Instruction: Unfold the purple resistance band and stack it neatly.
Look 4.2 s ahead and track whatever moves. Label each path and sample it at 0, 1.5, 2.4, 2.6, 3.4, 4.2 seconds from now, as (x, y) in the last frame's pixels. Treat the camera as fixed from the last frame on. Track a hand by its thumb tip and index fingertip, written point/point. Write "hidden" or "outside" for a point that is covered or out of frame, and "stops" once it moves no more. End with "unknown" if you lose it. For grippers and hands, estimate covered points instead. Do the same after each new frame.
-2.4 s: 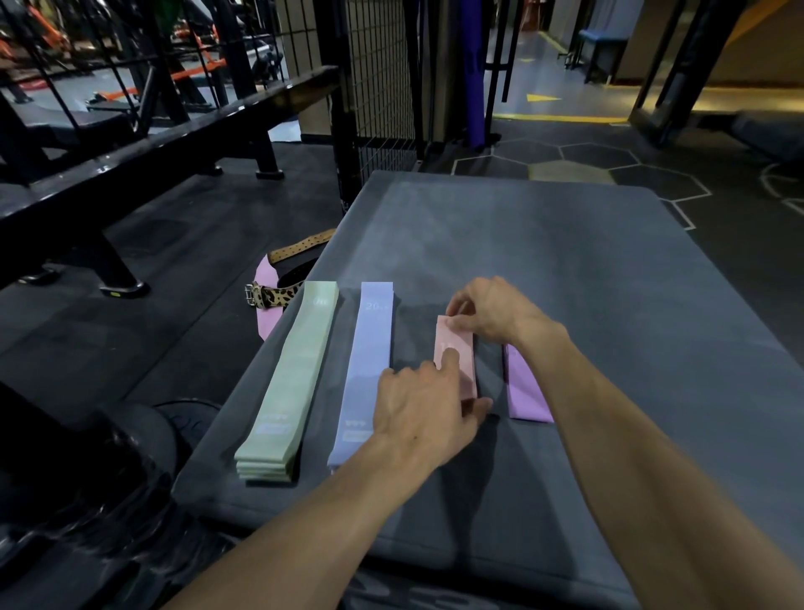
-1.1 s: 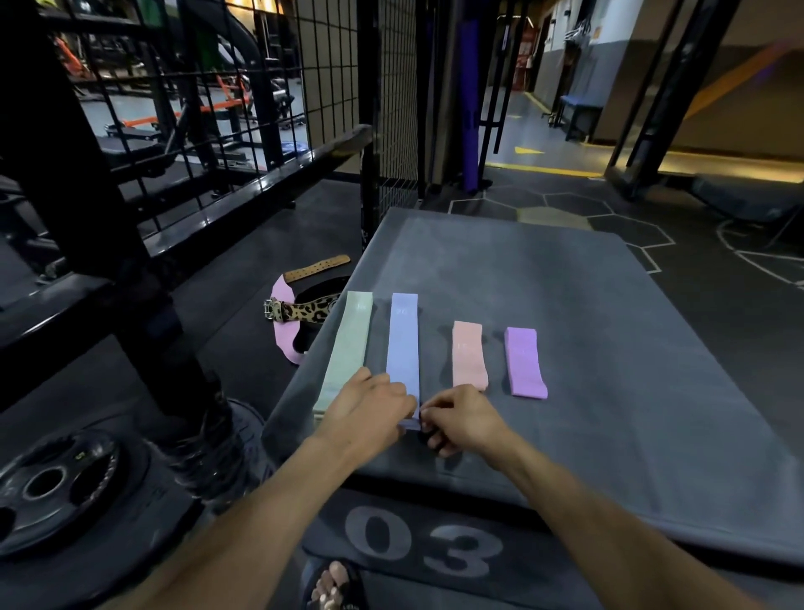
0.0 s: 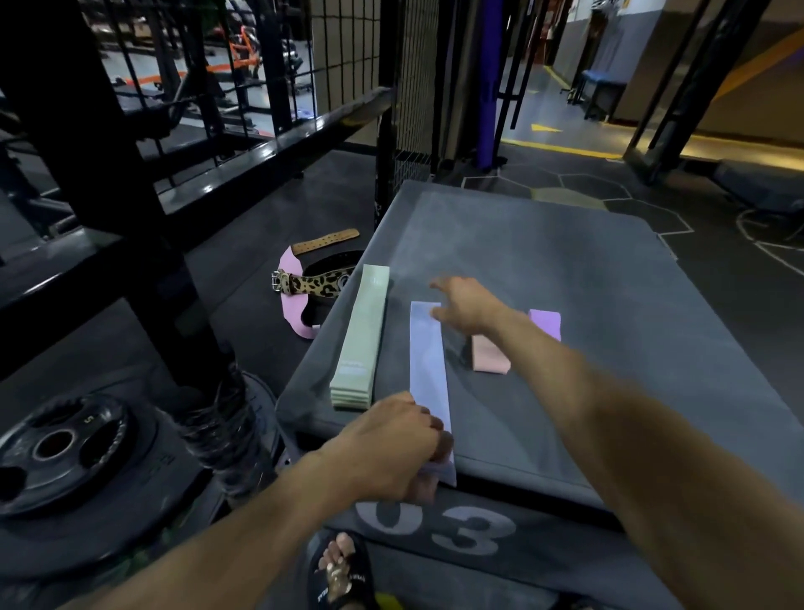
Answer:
light blue resistance band stack: (428, 380) (449, 331) (431, 342) (432, 342) (437, 342) (443, 335)
left hand: (418, 474)/(415, 460) (429, 445)/(433, 436) (433, 266)/(435, 251) (425, 255)/(434, 250) (432, 241)/(434, 249) (439, 230)/(447, 233)
right hand: (438, 312)/(434, 291) (457, 241)/(454, 229) (447, 270)/(472, 245) (445, 273)/(475, 247) (451, 279)/(481, 252) (451, 261)/(474, 217)

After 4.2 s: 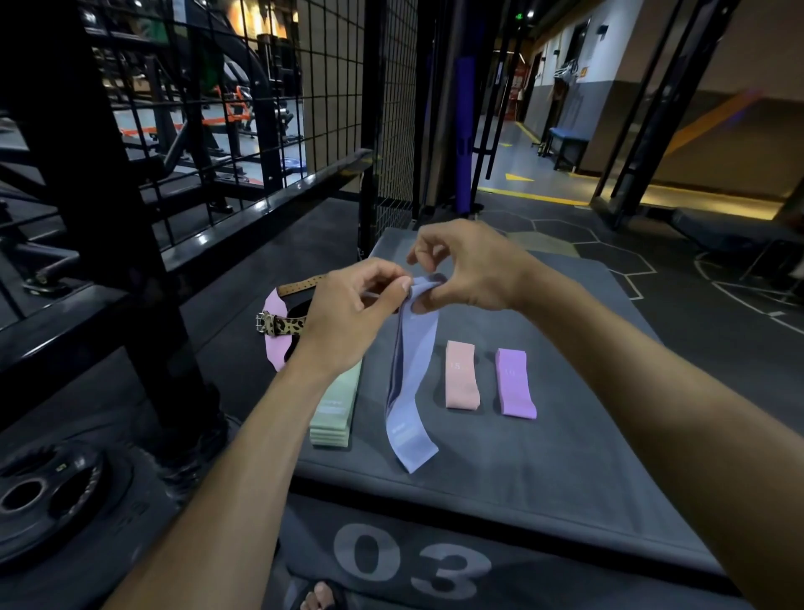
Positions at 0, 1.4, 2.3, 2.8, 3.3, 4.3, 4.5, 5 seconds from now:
light blue resistance band stack: (410, 374) (436, 338) (423, 367) (425, 359) (415, 290) (421, 447) (419, 449) (420, 459)
left hand: (404, 283)/(411, 286) (454, 326)/(454, 318) (433, 326)/(451, 326) (424, 355)/(440, 333) (394, 301)/(396, 303) (399, 376)/(391, 366) (421, 385)/(402, 346) (425, 385)/(408, 354)
right hand: (415, 310)/(432, 273) (439, 254)/(441, 241) (446, 271)/(445, 263) (450, 274)/(445, 261) (437, 232)/(438, 220) (448, 445)/(441, 432) (443, 463)/(436, 447) (443, 475)/(434, 454)

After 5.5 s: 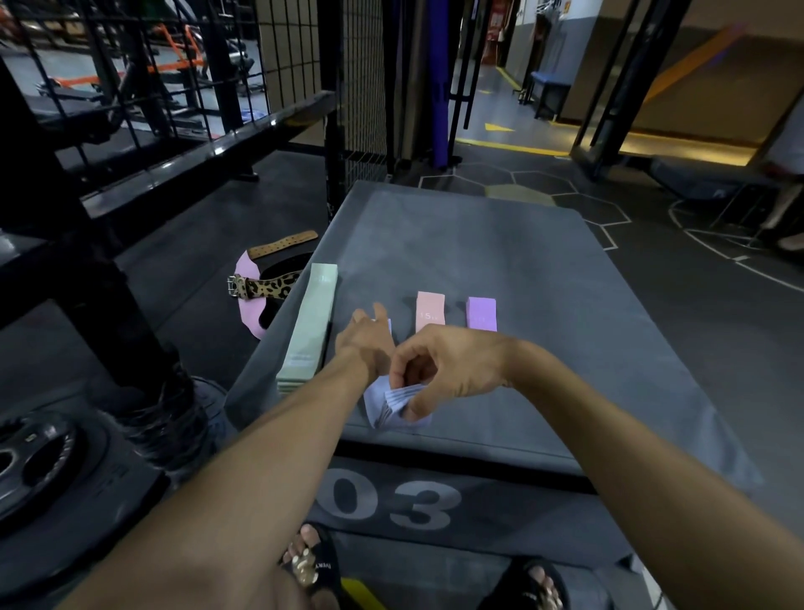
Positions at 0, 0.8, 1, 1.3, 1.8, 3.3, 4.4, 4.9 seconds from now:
light blue resistance band stack: (388, 401) (385, 395) (387, 400) (387, 380) (379, 362) (379, 362) (380, 332) (377, 302)
left hand: (392, 335)/(374, 304) (392, 335)/(371, 304) (373, 357)/(385, 362) (352, 397)/(372, 400) (360, 382)/(368, 385) (371, 383)/(359, 369) (361, 353)/(359, 338) (391, 319)/(350, 303)
right hand: (408, 410)/(398, 393) (408, 404)/(403, 388) (403, 397)/(397, 382) (396, 369)/(392, 357) (372, 332)/(369, 321) (370, 334)/(356, 327) (375, 308)/(367, 299) (375, 285)/(370, 279)

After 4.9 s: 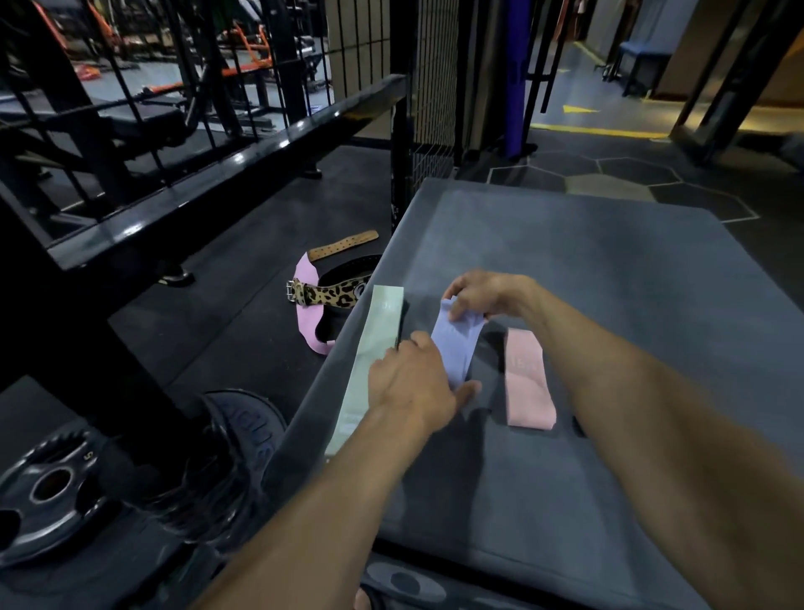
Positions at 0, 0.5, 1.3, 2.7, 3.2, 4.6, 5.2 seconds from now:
light blue resistance band stack: (455, 345) (461, 345) (459, 347) (460, 351) (460, 349) (450, 363) (450, 363)
light green resistance band stack: (368, 362) (368, 362) (368, 362) (368, 362) (368, 362) (365, 380) (372, 382)
left hand: (476, 375)/(421, 347) (471, 375)/(433, 341) (478, 379)/(444, 350) (480, 381)/(442, 348) (468, 379)/(444, 335) (353, 426)/(324, 436) (355, 442)/(336, 428)
right hand: (450, 318)/(444, 309) (462, 313)/(449, 304) (461, 313)/(452, 303) (475, 339)/(476, 318) (471, 326)/(464, 316) (392, 309)/(392, 306) (380, 313)/(388, 304)

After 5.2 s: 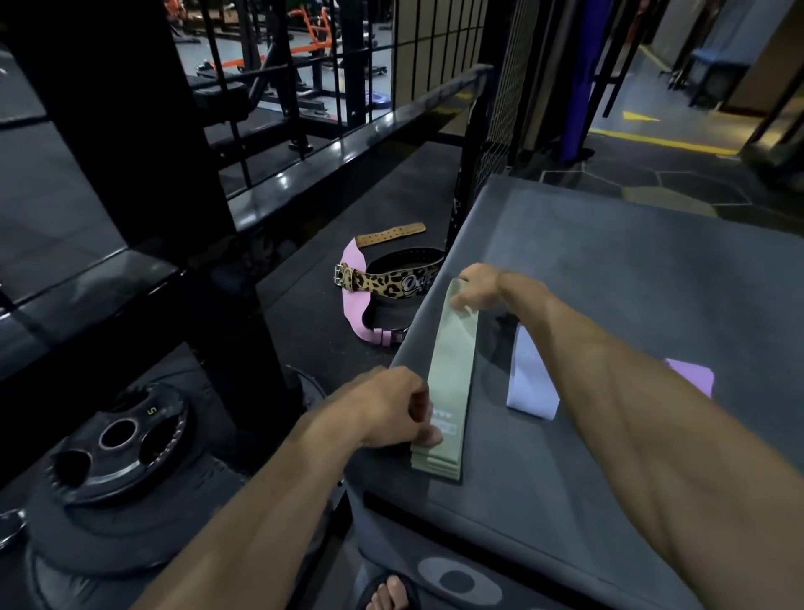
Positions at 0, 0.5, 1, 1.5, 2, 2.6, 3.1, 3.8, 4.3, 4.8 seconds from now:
light green resistance band stack: (450, 377) (451, 366) (459, 304) (498, 251) (507, 309) (473, 351) (454, 355) (453, 362) (461, 355) (461, 360)
left hand: (439, 436)/(419, 420) (438, 434)/(420, 420) (446, 376)/(422, 338) (454, 332)/(462, 322) (452, 300)/(461, 317) (436, 379)/(451, 358) (411, 385)/(425, 391) (439, 371)/(412, 390) (482, 398)/(434, 353) (483, 415)/(434, 368)
right hand: (457, 308)/(463, 300) (458, 288)/(465, 278) (477, 214)/(482, 198) (521, 176)/(523, 153) (525, 316)/(514, 289) (495, 328)/(481, 310) (454, 316)/(452, 306) (452, 328)/(450, 319) (452, 332)/(454, 326) (453, 340)/(452, 329)

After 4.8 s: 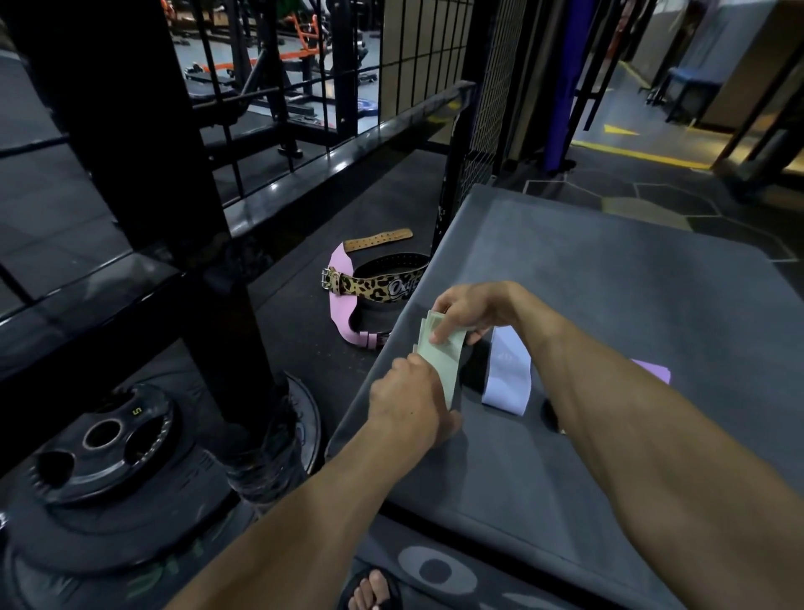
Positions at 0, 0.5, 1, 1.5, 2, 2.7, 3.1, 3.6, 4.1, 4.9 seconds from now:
light green resistance band stack: (440, 360) (438, 362) (438, 359) (441, 340) (443, 342) (447, 342) (447, 341) (445, 335) (443, 333) (449, 338)
left hand: (459, 410)/(414, 366) (457, 412)/(416, 375) (453, 410)/(416, 372) (452, 365)/(411, 343) (455, 364)/(411, 344) (466, 378)/(402, 348) (456, 370)/(409, 351) (462, 349)/(421, 338) (458, 363)/(417, 339) (464, 380)/(457, 350)
right hand: (433, 341)/(433, 330) (428, 345)/(430, 340) (427, 341)/(431, 335) (438, 310)/(444, 315) (436, 302)/(444, 295) (513, 316)/(518, 302) (505, 341)/(502, 339) (452, 320)/(460, 326) (458, 300)/(460, 303) (454, 301)/(455, 300)

